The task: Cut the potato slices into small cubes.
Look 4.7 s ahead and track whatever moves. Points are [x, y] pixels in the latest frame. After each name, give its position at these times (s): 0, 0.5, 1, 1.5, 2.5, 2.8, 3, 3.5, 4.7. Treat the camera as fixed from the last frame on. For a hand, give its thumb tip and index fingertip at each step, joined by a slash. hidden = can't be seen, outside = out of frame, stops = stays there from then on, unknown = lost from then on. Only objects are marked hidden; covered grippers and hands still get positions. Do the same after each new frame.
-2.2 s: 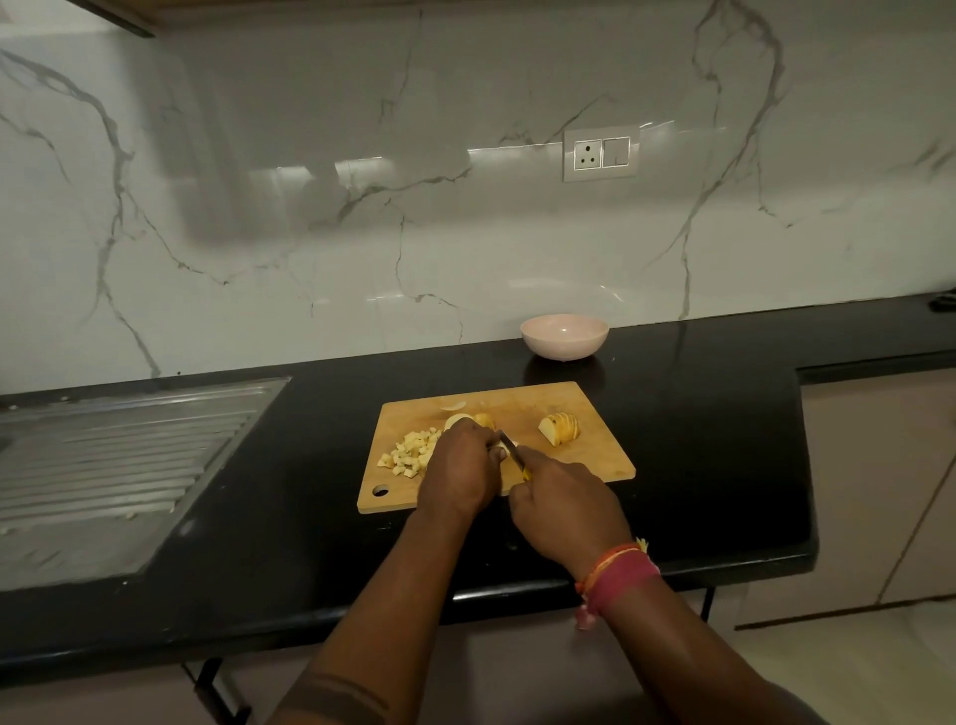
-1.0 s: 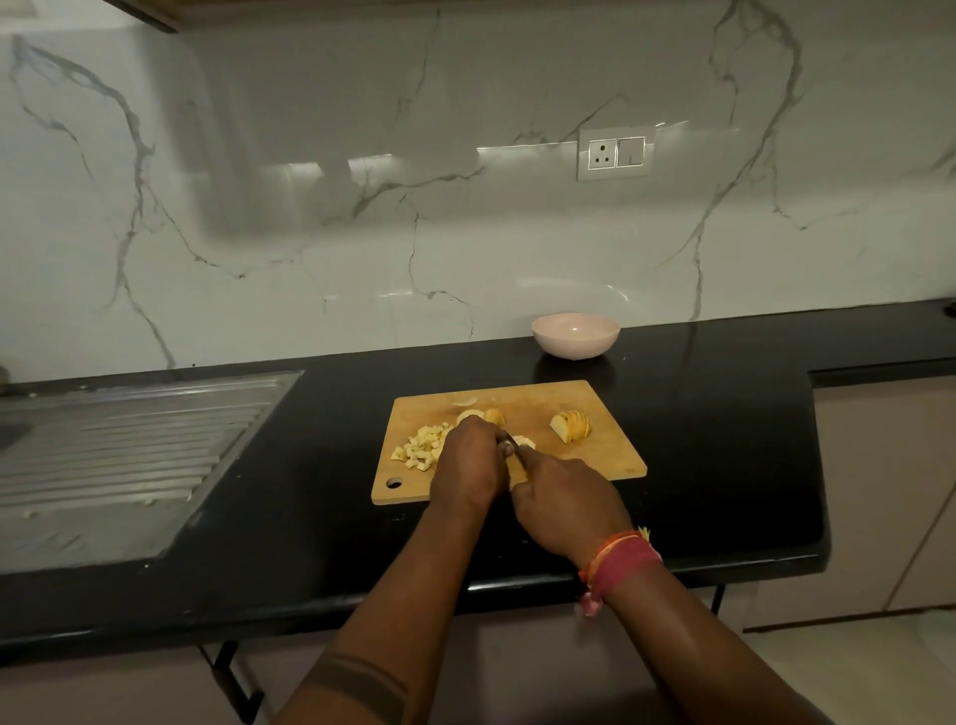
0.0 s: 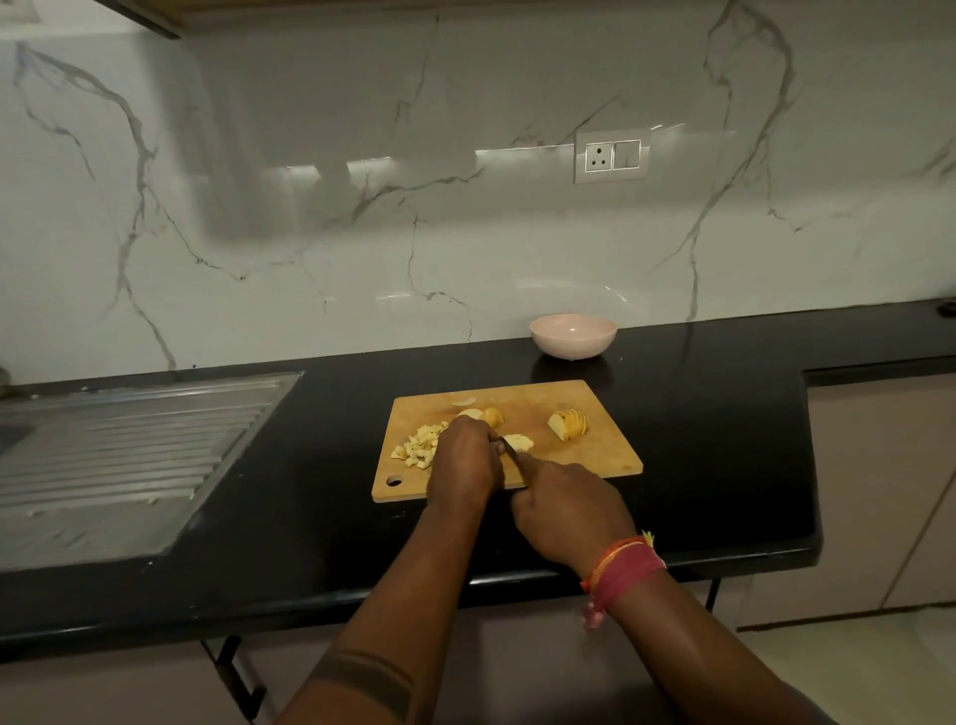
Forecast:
yellow-handled knife: [517, 460] [534, 449] [513, 447] [538, 435] [542, 439] [544, 446] [543, 448] [535, 450] [518, 451]
bunch of potato strips: [514, 444] [513, 443] [486, 432] hidden hidden hidden hidden hidden hidden
left hand: [497, 443]/[501, 447] [493, 432]/[485, 426] [468, 408]/[470, 398] [495, 421]/[495, 402] [526, 426]/[528, 427] [519, 447]/[527, 429] [519, 447]/[515, 411] [511, 440]/[509, 429] [506, 433]/[510, 437]
right hand: [517, 479]/[507, 442] [531, 473]/[533, 427] [514, 459]/[505, 417] [538, 448]/[534, 413] [542, 452]/[535, 410] [546, 459]/[539, 418] [544, 461]/[542, 422] [539, 465]/[533, 420] [515, 475]/[517, 436]

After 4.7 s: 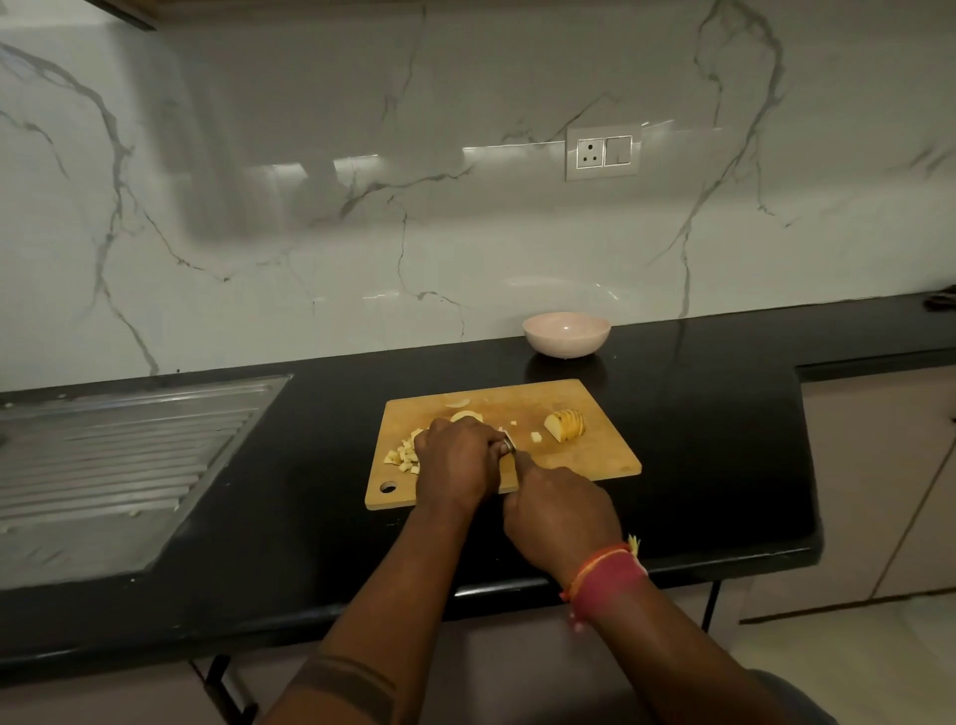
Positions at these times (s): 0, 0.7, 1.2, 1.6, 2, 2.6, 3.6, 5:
yellow-handled knife: [515, 454] [519, 462] [512, 459] [518, 461] [507, 453] [528, 480] [534, 460] [530, 449]
right hand: [513, 479]/[513, 439] [520, 480]/[518, 430] [514, 486]/[514, 438] [521, 487]/[516, 436] [507, 479]/[503, 432] [536, 495]/[515, 456] [534, 468]/[522, 431] [533, 463]/[525, 417]

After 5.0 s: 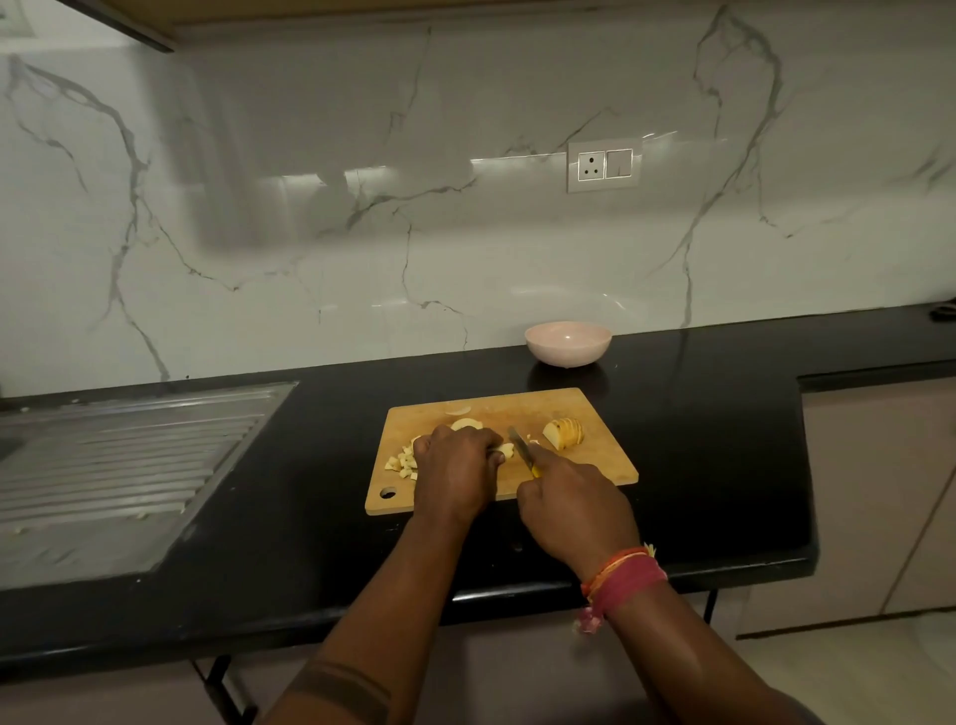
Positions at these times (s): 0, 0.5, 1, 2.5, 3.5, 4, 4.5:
yellow-handled knife: [527, 457] [508, 456] [518, 468] [497, 456] [491, 457] [529, 469] [483, 458]
stack of pale potato slices: [505, 450] [499, 453] [498, 451] [487, 449] [492, 450] [501, 456] [475, 461]
left hand: [501, 447]/[500, 434] [500, 444]/[503, 437] [498, 449]/[494, 431] [487, 446]/[489, 437] [480, 446]/[481, 441] [484, 438]/[471, 428] [476, 457]/[472, 450]
right hand: [530, 471]/[523, 426] [506, 475]/[501, 454] [520, 490]/[516, 437] [496, 474]/[489, 445] [494, 479]/[489, 450] [530, 488]/[523, 432] [483, 478]/[477, 444]

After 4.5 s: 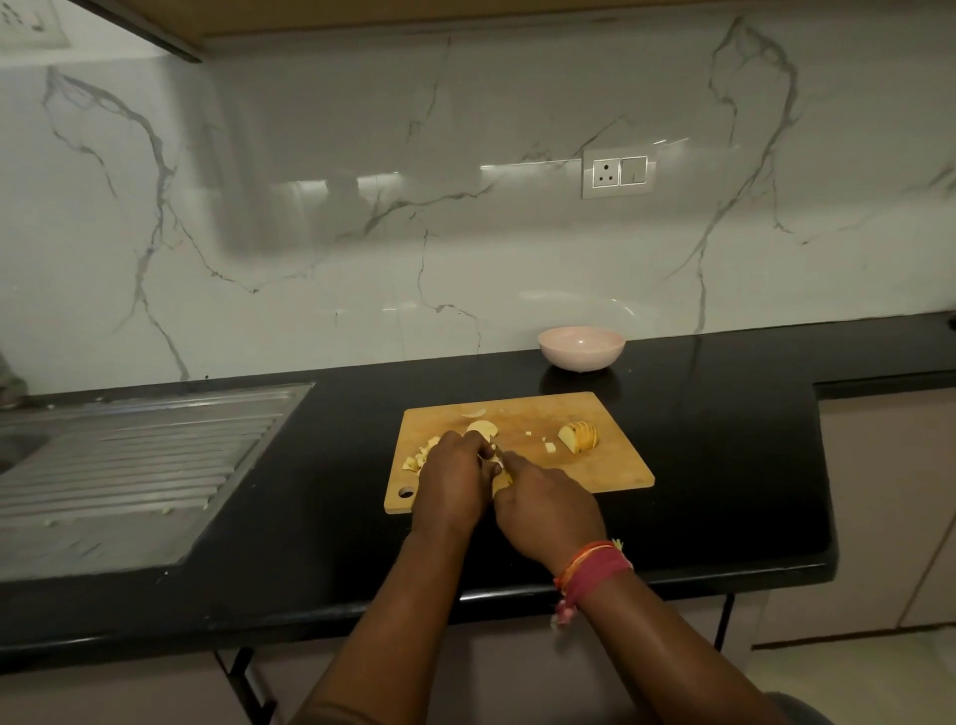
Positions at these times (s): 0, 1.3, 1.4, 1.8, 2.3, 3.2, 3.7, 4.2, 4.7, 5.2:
yellow-handled knife: [500, 459] [513, 462] [523, 455] [524, 448] [537, 441] [559, 437] [561, 440] [561, 454] [560, 456] [546, 456]
left hand: [493, 459]/[489, 451] [493, 441]/[487, 436] [488, 427]/[483, 426] [495, 417]/[481, 423] [489, 427]/[492, 405] [526, 437]/[543, 429] [521, 449]/[536, 438] [544, 449]/[535, 444] [530, 446]/[524, 427] [528, 445]/[532, 437]
right hand: [501, 478]/[495, 445] [515, 479]/[506, 436] [525, 470]/[516, 427] [527, 458]/[521, 423] [538, 449]/[534, 420] [564, 452]/[564, 419] [563, 454]/[566, 421] [566, 469]/[556, 425] [563, 468]/[557, 426] [546, 467]/[536, 434]

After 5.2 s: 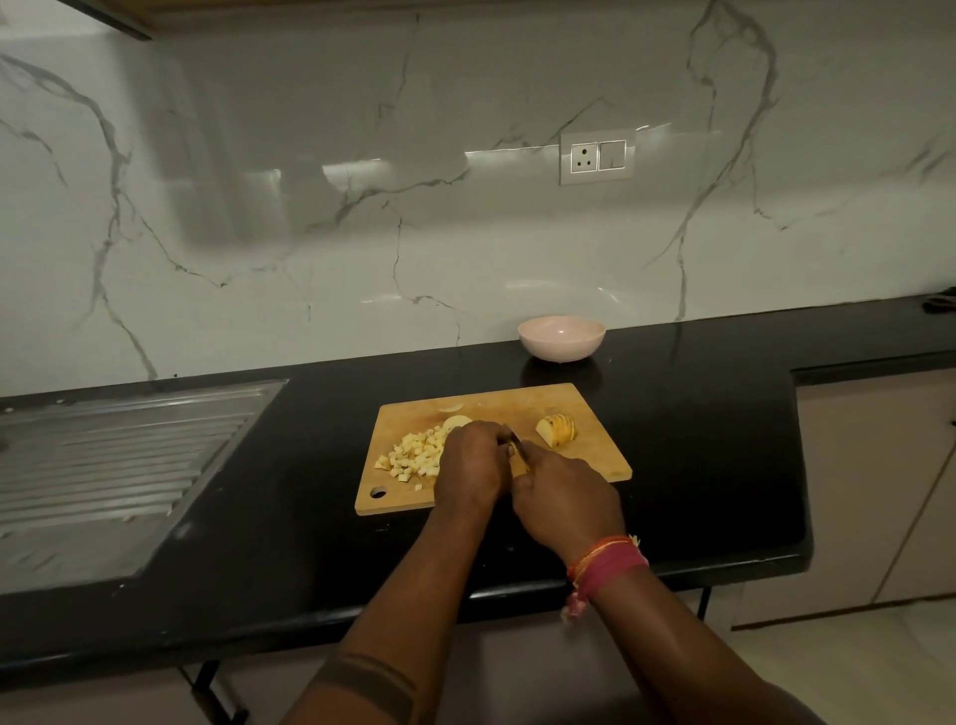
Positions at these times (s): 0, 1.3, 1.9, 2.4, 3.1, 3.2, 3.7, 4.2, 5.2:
yellow-handled knife: [521, 451] [523, 459] [528, 472] [550, 457] [535, 460] [530, 454] [543, 475] [521, 456] [479, 452]
potato end piece with skin: [511, 448] [507, 446] [506, 447] [515, 446] [515, 447] [514, 447] [515, 450] [509, 451] [470, 451]
left hand: [505, 440]/[509, 432] [504, 445]/[504, 433] [496, 444]/[502, 430] [524, 441]/[525, 437] [515, 440]/[516, 432] [516, 441]/[517, 433] [514, 442]/[510, 438] [506, 444]/[510, 443] [436, 415]/[444, 401]
right hand: [520, 464]/[511, 430] [527, 475]/[516, 435] [537, 496]/[523, 456] [556, 470]/[542, 427] [536, 475]/[528, 434] [531, 468]/[523, 433] [550, 498]/[537, 445] [528, 479]/[517, 440] [479, 477]/[475, 430]

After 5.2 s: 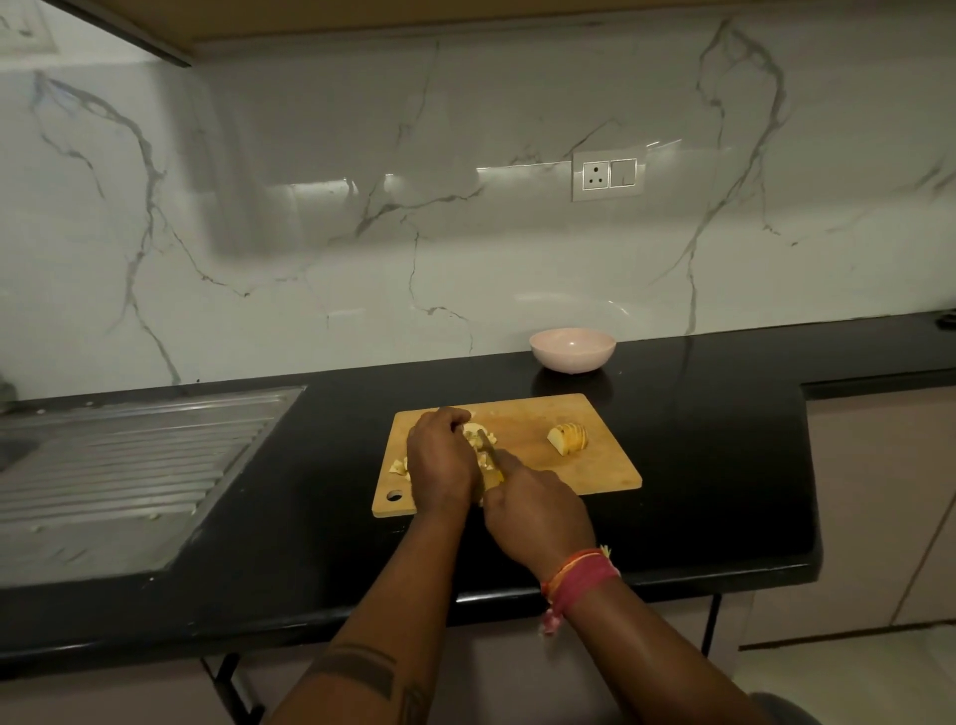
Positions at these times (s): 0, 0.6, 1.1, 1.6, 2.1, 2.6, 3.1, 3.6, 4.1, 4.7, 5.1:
yellow-handled knife: [493, 457] [517, 449] [519, 448] [546, 445] [541, 457] [543, 456] [539, 458] [540, 459] [540, 458] [551, 454] [545, 460]
pale round potato slices: hidden hidden hidden [523, 432] [517, 449] [515, 453] [502, 443] [489, 432] [498, 440] [535, 454] [524, 457]
left hand: [451, 422]/[459, 408] [475, 426]/[465, 420] [478, 425]/[478, 417] [513, 426]/[528, 421] [523, 457]/[514, 430] [529, 458]/[518, 432] [490, 437]/[502, 417] [474, 418]/[478, 405] [494, 439]/[496, 433] [533, 454]/[542, 443] [511, 455]/[519, 453]
right hand: [493, 481]/[489, 436] [519, 464]/[513, 424] [521, 460]/[516, 426] [546, 454]/[543, 422] [545, 471]/[542, 429] [545, 470]/[546, 421] [542, 476]/[542, 430] [541, 475]/[540, 434] [541, 474]/[542, 429] [551, 467]/[553, 426] [549, 472]/[544, 429]

